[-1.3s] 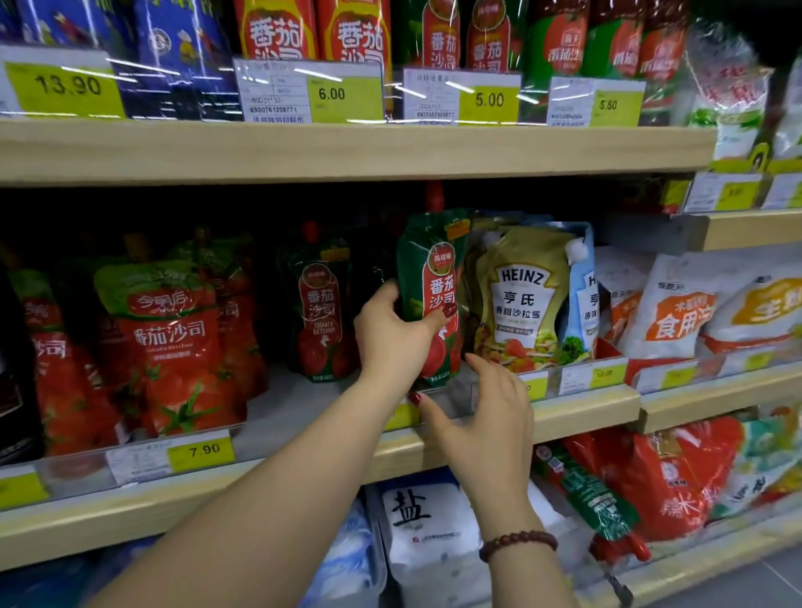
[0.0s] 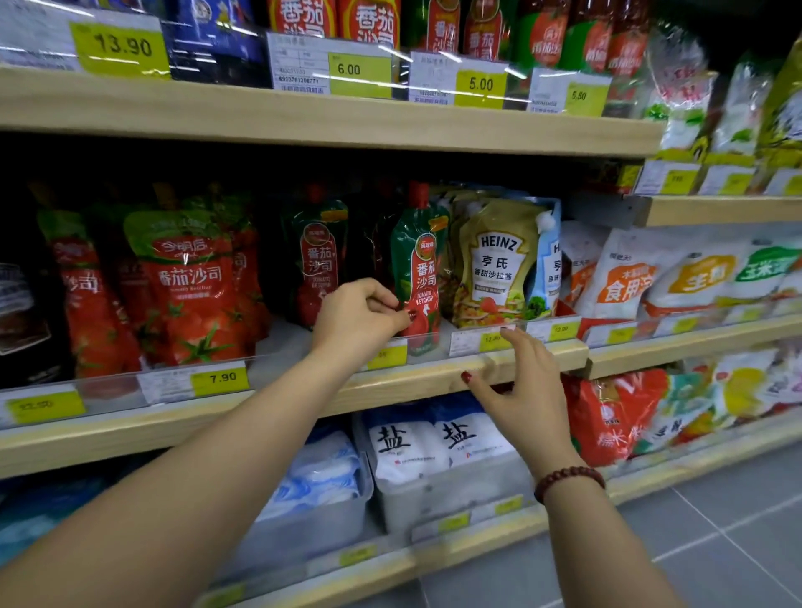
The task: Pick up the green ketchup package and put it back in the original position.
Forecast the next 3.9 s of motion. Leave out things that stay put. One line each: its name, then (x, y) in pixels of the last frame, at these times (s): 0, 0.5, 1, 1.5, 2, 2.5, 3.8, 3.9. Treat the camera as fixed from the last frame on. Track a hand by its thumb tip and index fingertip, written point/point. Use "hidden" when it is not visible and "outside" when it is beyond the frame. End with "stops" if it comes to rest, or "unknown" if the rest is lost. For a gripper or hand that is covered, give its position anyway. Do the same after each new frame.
green ketchup pouch with red cap: (538, 421) (538, 421) (534, 422) (533, 419) (553, 401) (505, 375) (355, 244) (350, 254)
left hand: (409, 314)/(401, 306) (492, 328)/(491, 316) (486, 322)/(486, 321) (484, 324)/(485, 321) (510, 353)/(504, 338) (506, 429)/(501, 377) (290, 304)/(301, 309) (292, 334)/(299, 328)
right hand: (466, 370)/(499, 326) (535, 435)/(557, 396) (539, 462)/(556, 427) (571, 457)/(561, 437) (591, 357)/(588, 361) (521, 285)/(522, 292) (321, 299)/(352, 256) (322, 304)/(351, 263)

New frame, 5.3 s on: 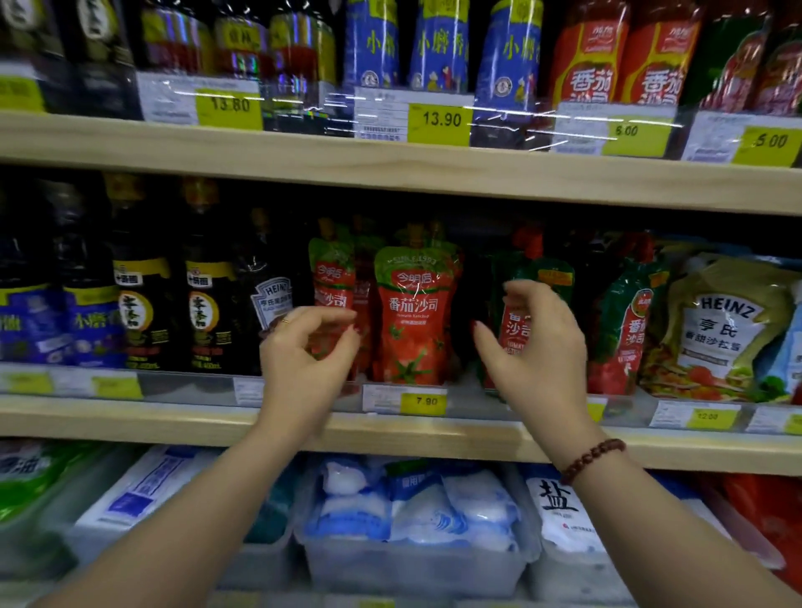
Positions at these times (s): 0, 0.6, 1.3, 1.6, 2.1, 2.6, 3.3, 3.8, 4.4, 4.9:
left hand: (352, 327)/(356, 315) (316, 320)/(302, 285) (327, 344)/(304, 286) (327, 348)/(303, 283) (389, 337)/(373, 290) (409, 345)/(386, 288) (533, 353)/(491, 296) (517, 350)/(487, 298) (622, 373)/(609, 308) (603, 363)/(585, 307)
right hand: (476, 322)/(502, 285) (346, 325)/(347, 321) (365, 331)/(359, 317) (360, 336)/(359, 315) (428, 339)/(446, 314) (426, 346)/(430, 330) (532, 369)/(553, 328) (526, 365)/(547, 328) (615, 361)/(628, 327) (603, 353)/(630, 326)

